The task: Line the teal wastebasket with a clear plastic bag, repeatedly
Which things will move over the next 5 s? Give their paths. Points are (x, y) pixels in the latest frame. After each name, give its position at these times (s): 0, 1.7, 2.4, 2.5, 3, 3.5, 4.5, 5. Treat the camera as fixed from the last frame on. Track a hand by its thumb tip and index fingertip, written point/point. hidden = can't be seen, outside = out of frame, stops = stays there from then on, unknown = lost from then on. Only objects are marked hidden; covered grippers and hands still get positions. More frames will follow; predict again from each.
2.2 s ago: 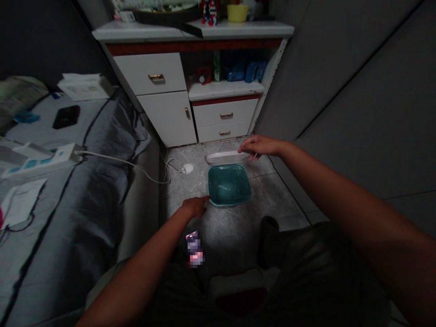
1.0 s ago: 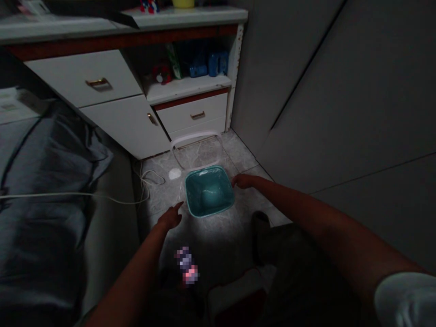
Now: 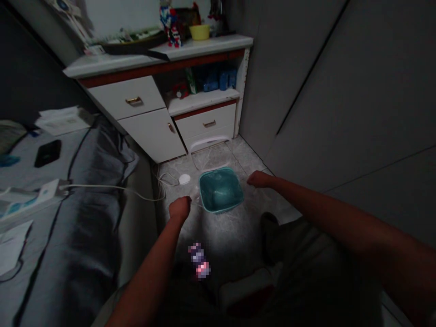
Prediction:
clear plastic bag: (220, 191) (221, 254) (228, 229) stops
left hand: (189, 201)/(190, 201) (165, 236)/(147, 234) (189, 216)/(190, 216) (189, 214)/(190, 213) (190, 204)/(190, 200) (195, 199)/(195, 197) (209, 214)/(210, 211) (213, 202)/(208, 207)
right hand: (249, 183)/(252, 188) (289, 201)/(281, 194) (258, 200)/(258, 196) (258, 197)/(257, 194) (260, 194)/(260, 192) (236, 149)/(235, 144) (245, 220)/(243, 216) (240, 212)/(245, 214)

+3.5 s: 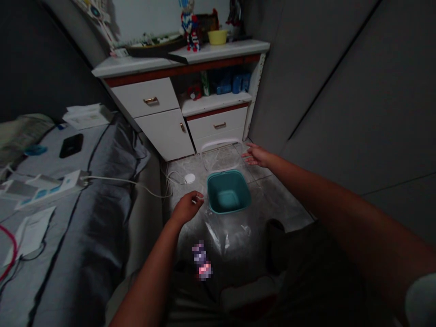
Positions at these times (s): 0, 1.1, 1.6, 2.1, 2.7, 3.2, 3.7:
white hinged wastebasket rim: (222, 156) (222, 156) (222, 156) (222, 156) (222, 156) (229, 192) (225, 184)
left hand: (204, 199)/(204, 197) (216, 215)/(217, 212) (221, 204)/(215, 208) unknown
right hand: (247, 153)/(246, 147) (252, 224)/(250, 220) (247, 216)/(253, 218) (278, 129)/(263, 156) (241, 164)/(247, 172) (243, 216)/(241, 219) (242, 192)/(238, 194)

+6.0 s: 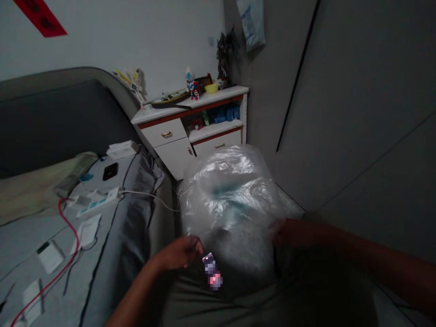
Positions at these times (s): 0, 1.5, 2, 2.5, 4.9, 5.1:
clear plastic bag: (232, 204) (235, 197) (227, 185) (224, 187) (227, 197) (227, 197)
left hand: (204, 247)/(202, 247) (205, 196)/(207, 192) (202, 192)/(205, 184) (205, 189)/(209, 189) (206, 200)/(205, 196) (202, 201)/(200, 195)
right hand: (262, 229)/(277, 235) (247, 207)/(237, 207) (214, 196)/(217, 197) (216, 196)/(214, 200) unknown

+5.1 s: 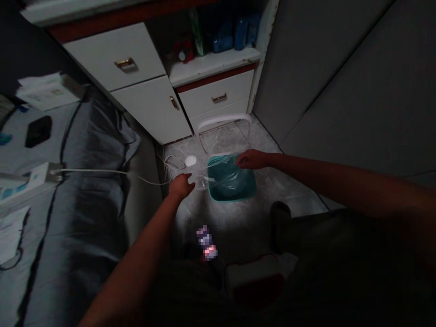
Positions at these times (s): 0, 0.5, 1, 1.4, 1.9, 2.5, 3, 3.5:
left hand: (193, 182)/(190, 173) (190, 176)/(193, 168) (208, 188)/(209, 191) (205, 199)/(207, 202) (204, 199)/(206, 202) (201, 173)/(200, 165) (201, 161)/(197, 156) (200, 161)/(199, 164)
right hand: (240, 167)/(236, 167) (252, 176)/(246, 170) (255, 185)/(255, 184) (257, 200)/(257, 200) (256, 200)/(255, 199) (252, 171)/(251, 172) (248, 165)/(248, 161) (256, 177)/(250, 162)

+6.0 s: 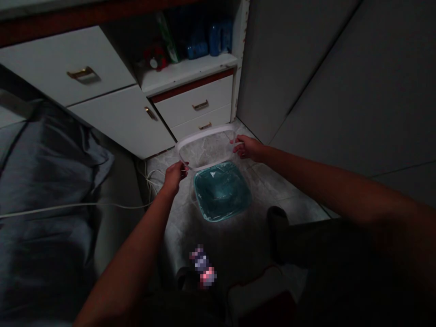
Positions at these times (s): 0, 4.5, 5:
white hinged wastebasket rim: (208, 147) (223, 190) (223, 190)
left hand: (182, 161)/(187, 163) (200, 204)/(195, 186) (201, 203)/(196, 185)

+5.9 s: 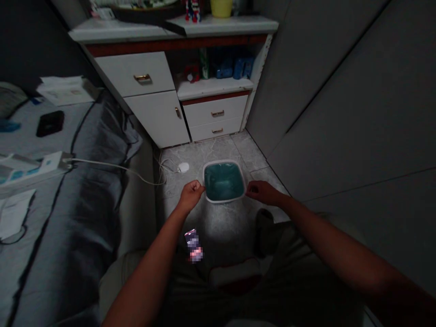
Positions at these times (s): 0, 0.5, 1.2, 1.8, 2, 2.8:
white hinged wastebasket rim: (224, 182) (224, 182) (224, 182) (224, 182) (224, 181) (219, 144)
left hand: (204, 186)/(196, 190) (204, 182)/(201, 177) (200, 168)/(196, 149) (210, 227)/(209, 225) (210, 224)/(213, 216) (207, 211)/(212, 200)
right hand: (246, 193)/(248, 193) (245, 176)/(244, 166) (250, 159)/(251, 143) (237, 205)/(236, 207) (237, 201)/(236, 204) (234, 136)/(230, 125)

